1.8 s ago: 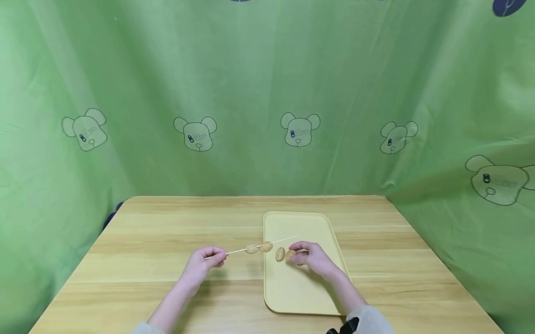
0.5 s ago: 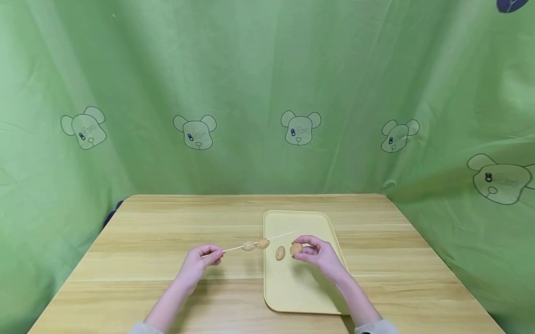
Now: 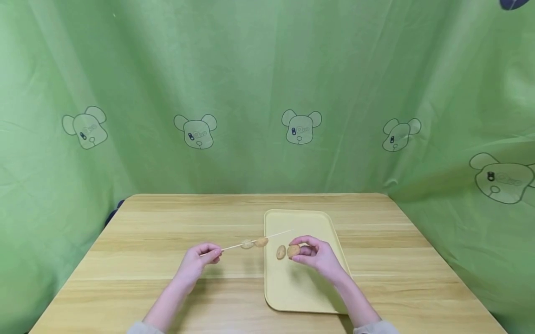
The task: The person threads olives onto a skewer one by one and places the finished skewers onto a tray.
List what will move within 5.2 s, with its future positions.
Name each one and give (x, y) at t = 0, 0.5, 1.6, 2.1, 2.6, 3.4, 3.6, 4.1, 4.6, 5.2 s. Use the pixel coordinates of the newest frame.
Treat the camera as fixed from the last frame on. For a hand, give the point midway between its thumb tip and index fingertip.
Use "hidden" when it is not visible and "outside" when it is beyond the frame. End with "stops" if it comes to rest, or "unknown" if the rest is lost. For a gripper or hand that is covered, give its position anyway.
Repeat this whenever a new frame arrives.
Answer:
tan olive: (293, 250) (293, 249) (306, 242) (308, 242) (304, 244) (301, 245) (300, 244) stops
right hand: (306, 250) (306, 250) (318, 241) (318, 242) (315, 243) (312, 244) (310, 244) stops

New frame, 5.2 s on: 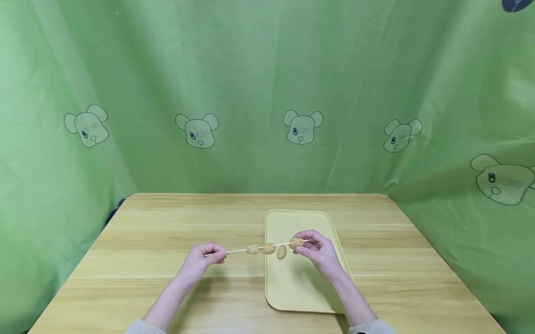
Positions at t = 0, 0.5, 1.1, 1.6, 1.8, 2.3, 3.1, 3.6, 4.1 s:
wooden skewer with olives: (255, 249) (256, 249) (259, 250) (258, 251) (257, 251) (257, 252) (258, 250) (248, 247) (243, 244)
tan olive: (297, 243) (295, 244) (292, 246) (290, 248) (289, 248) (288, 248) (288, 246) (278, 241) (272, 238)
left hand: (240, 253) (242, 253) (243, 254) (244, 255) (243, 255) (243, 256) (243, 255) (236, 252) (230, 250)

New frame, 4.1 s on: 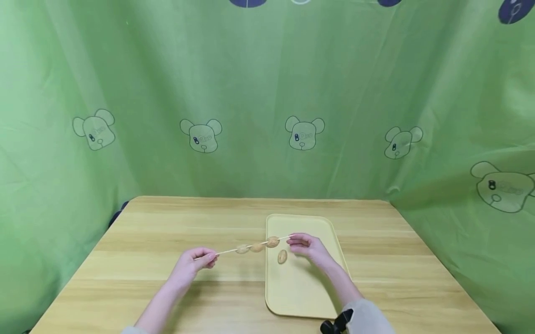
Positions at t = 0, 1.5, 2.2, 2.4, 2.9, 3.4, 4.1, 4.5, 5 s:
tan olive: (283, 257) (283, 256) (296, 249) (298, 245) (300, 241) (297, 240) (294, 243) stops
right hand: (303, 241) (294, 251) (306, 246) (310, 243) (311, 238) (307, 239) (304, 242) stops

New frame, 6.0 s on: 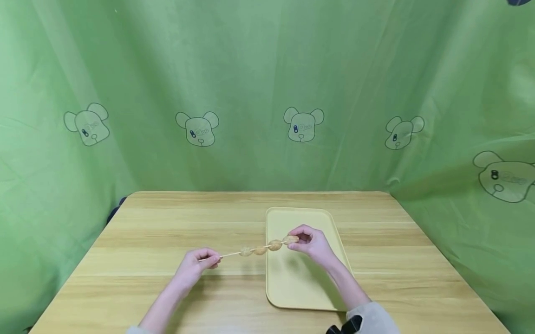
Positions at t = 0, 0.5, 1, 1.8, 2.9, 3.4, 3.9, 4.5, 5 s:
wooden skewer with olives: (247, 251) (250, 253) (259, 263) (268, 273) (278, 248) (285, 238) (296, 249) stops
tan olive: (275, 245) (277, 246) (285, 248) (289, 252) (290, 224) (290, 214) (296, 225) (298, 231) (294, 231)
tan olive: (291, 239) (294, 240) (299, 239) (300, 238) (294, 212) (291, 202) (295, 214) (298, 221) (291, 219)
left hand: (234, 256) (237, 259) (251, 276) (265, 298) (285, 269) (298, 257) (312, 265) (316, 270) (317, 270)
right hand: (302, 240) (304, 241) (309, 238) (313, 236) (361, 251) (366, 267) (366, 274) stops

